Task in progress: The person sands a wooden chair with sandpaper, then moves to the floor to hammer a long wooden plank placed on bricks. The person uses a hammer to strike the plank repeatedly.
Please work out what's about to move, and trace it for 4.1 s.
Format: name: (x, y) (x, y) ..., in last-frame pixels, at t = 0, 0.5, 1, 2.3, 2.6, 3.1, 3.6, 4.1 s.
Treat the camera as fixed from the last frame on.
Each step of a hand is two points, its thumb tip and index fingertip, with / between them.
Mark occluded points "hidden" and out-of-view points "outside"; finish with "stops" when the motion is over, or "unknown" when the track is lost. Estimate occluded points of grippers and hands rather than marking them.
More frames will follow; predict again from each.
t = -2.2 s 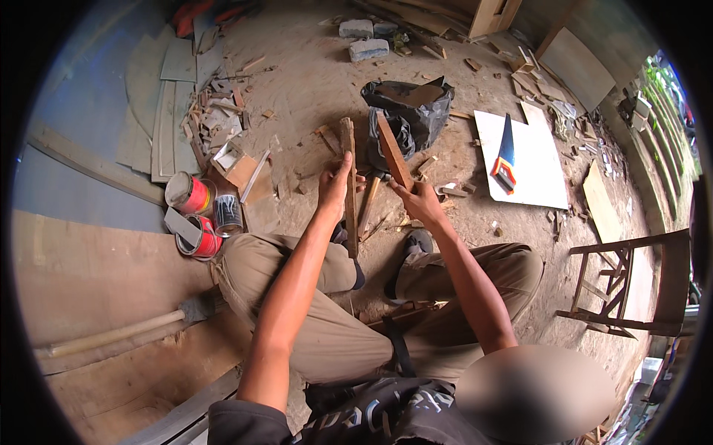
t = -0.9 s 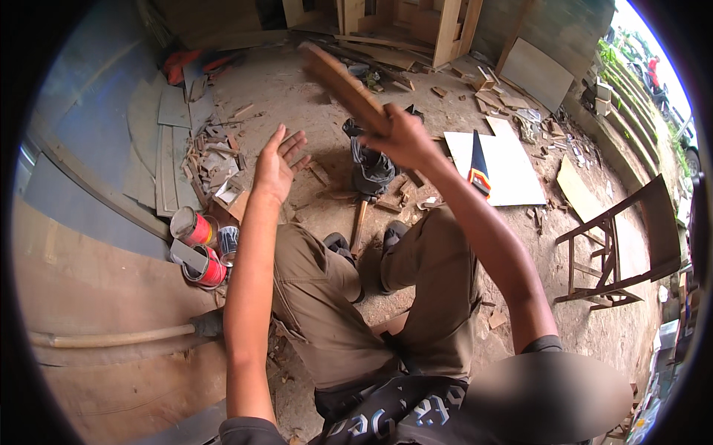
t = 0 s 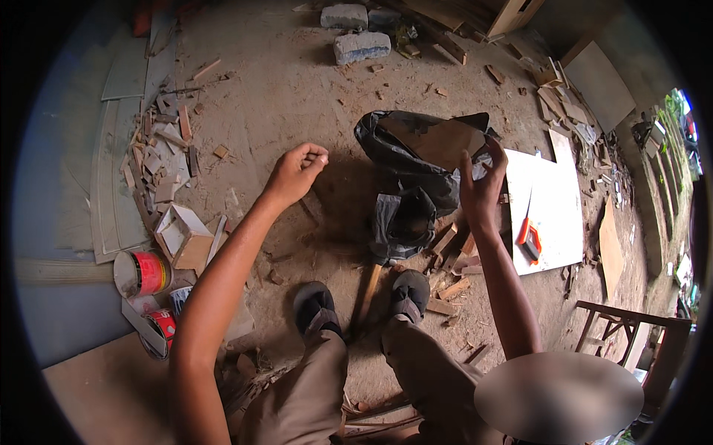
long weathered wooden plank: (429, 31) (429, 31) (429, 31) (429, 31) (429, 31) (429, 31) (404, 17) (377, 12)
grey concrete brick: (362, 47) (362, 47) (357, 47) (337, 124) (321, 140) (340, 131) stops
long dark wooden stick: (438, 221) (417, 158) stops
short reddish-brown wooden stick: (461, 212) (440, 161) stops
left hand: (323, 158)/(324, 156) (315, 132)/(303, 119) (324, 152)/(300, 121) (288, 123)/(284, 121) (312, 130)/(312, 126) (332, 130)/(325, 126) (330, 138)/(324, 132) (332, 137)/(326, 132)
right hand: (462, 158)/(490, 143) (363, 86)/(369, 63) (358, 74)/(356, 41) (340, 149)/(325, 110) (338, 163)/(334, 122) (423, 80)/(430, 76) (458, 61)/(462, 57) (424, 63)/(421, 54)

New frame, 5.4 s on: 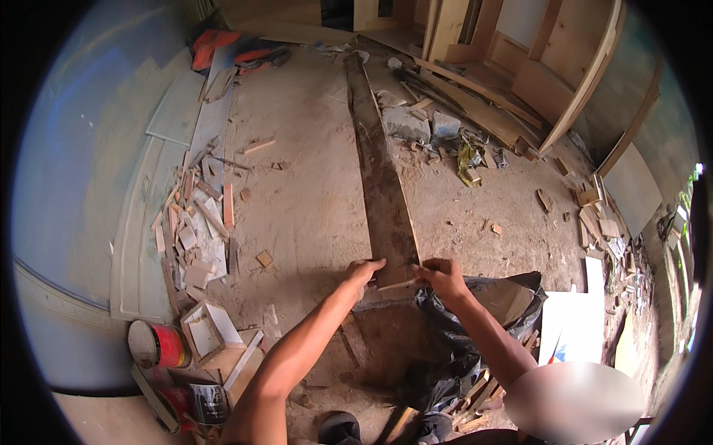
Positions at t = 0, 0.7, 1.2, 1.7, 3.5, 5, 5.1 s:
long weathered wooden plank: (379, 172) (368, 212) (367, 240) (370, 236) (362, 241) (407, 274) (407, 274)
claw hammer with wooden handle: (401, 423) (401, 423) (401, 423) (401, 423) (401, 423) (383, 439) (383, 438)
left hand: (384, 259)/(382, 264) (350, 286)/(339, 299) (362, 312)/(353, 314) (364, 313)/(353, 312) (339, 316)/(331, 307) (450, 383)/(454, 377) (454, 381)/(458, 372)
right hand: (415, 268)/(416, 271) (409, 317)/(411, 317) (406, 324)/(404, 324) (408, 334)/(415, 329) (474, 285)/(476, 291) (390, 419)/(392, 416) (390, 418)/(392, 415)

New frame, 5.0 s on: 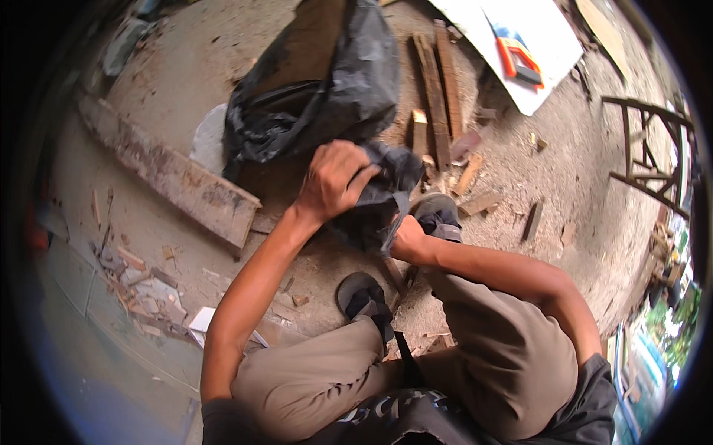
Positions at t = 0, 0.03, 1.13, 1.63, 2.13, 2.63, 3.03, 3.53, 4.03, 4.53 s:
long weathered wooden plank: (165, 172) (165, 172) (194, 227) (179, 233) (171, 218) (176, 204) (184, 193) (183, 197) (206, 222) (204, 219)
claw hammer with wooden handle: (392, 267) (392, 265) (228, 168) (194, 165) (194, 170) (253, 128) (225, 164) (223, 152) (204, 181) (170, 173)
small black plastic bag: (377, 195) (380, 190) (343, 208) stops
left hand: (371, 173)/(365, 166) (371, 169)/(361, 157) (271, 268)/(273, 268) (284, 304)/(280, 307) (287, 309)/(272, 310) (255, 281)/(219, 284) (239, 199)/(191, 215) (251, 214)/(193, 217) (289, 245)/(228, 248) (288, 243)/(227, 248)
right hand: (381, 239)/(381, 234) (381, 239)/(380, 233) (195, 163)/(210, 154) (156, 154)/(169, 149) (162, 157)/(184, 152) (212, 122)/(230, 120) (214, 163)/(234, 156) (202, 143)/(223, 143) (203, 168)/(225, 165) (183, 167)/(204, 164)

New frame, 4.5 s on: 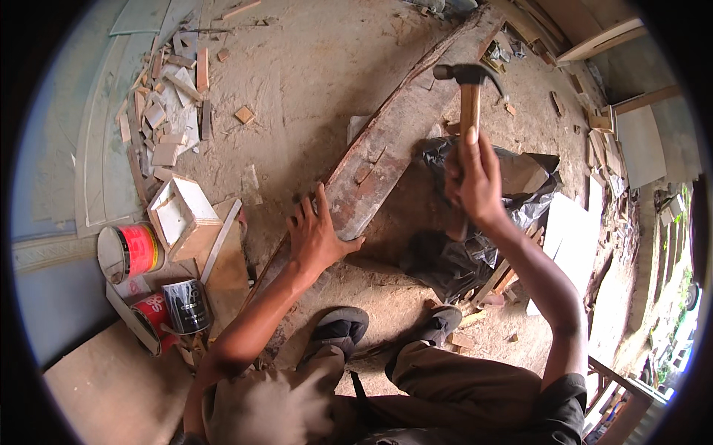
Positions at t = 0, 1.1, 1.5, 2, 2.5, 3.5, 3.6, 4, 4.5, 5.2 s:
claw hammer with wooden handle: (469, 136) (437, 160) (437, 157) (470, 125) (495, 116) (431, 194) (442, 177) (437, 191) (450, 149) (448, 174)
right hand: (458, 139)/(444, 148) (450, 148)/(429, 168) (444, 144)/(429, 170) (475, 133)/(450, 159) (492, 135)/(459, 161) (464, 177)/(448, 209) (465, 179)/(456, 221) (452, 179)/(448, 215) (469, 158)/(457, 196) (475, 178)/(446, 200)

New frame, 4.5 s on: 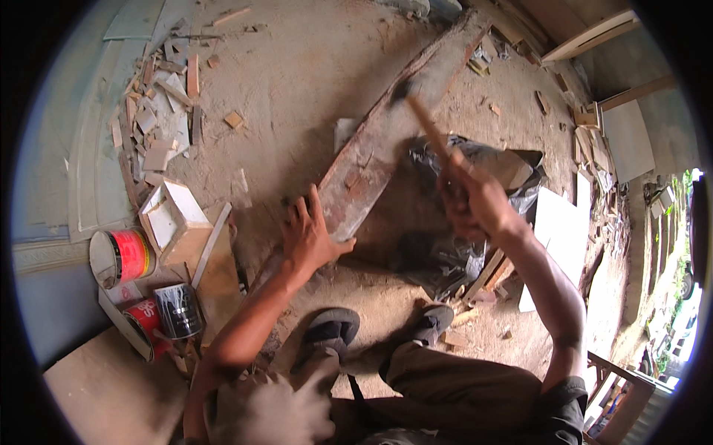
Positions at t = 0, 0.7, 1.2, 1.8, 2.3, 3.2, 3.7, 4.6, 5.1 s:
claw hammer with wooden handle: (438, 147) (436, 170) (417, 191) (450, 132) (456, 115) (477, 136) (421, 188) (435, 184) (438, 208)
right hand: (456, 155)/(446, 193) (462, 174)/(435, 196) (437, 198)/(433, 237) (466, 148)/(438, 178) (460, 142)/(440, 170) (477, 153)/(460, 183) (452, 184)/(444, 219) (453, 184)/(446, 210) (445, 207)/(439, 236)

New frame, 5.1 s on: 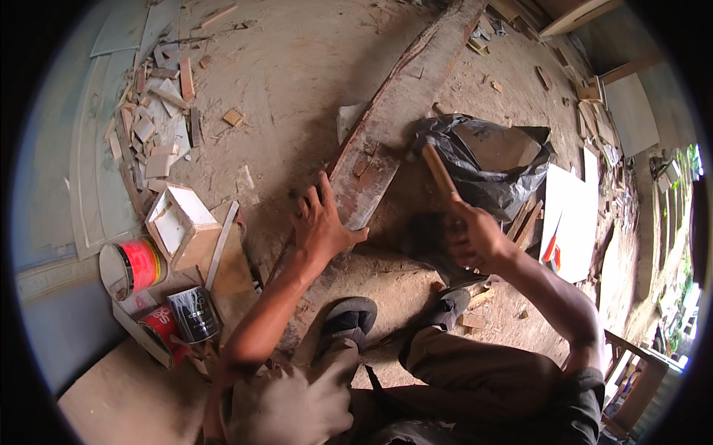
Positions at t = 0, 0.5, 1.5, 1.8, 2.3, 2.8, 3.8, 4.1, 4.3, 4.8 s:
claw hammer with wooden handle: (447, 189) (422, 184) (463, 130) (483, 116) (454, 115) (480, 124) (421, 192) (533, 105) (419, 205) (413, 197)
right hand: (454, 187)/(451, 217) (433, 193)/(435, 227) (476, 164)/(452, 193) (502, 140)/(478, 180) (485, 142)/(469, 185) (498, 139)/(483, 172) (437, 206)/(433, 240) (523, 138)/(482, 158) (432, 215)/(428, 250) (422, 217)/(420, 245)

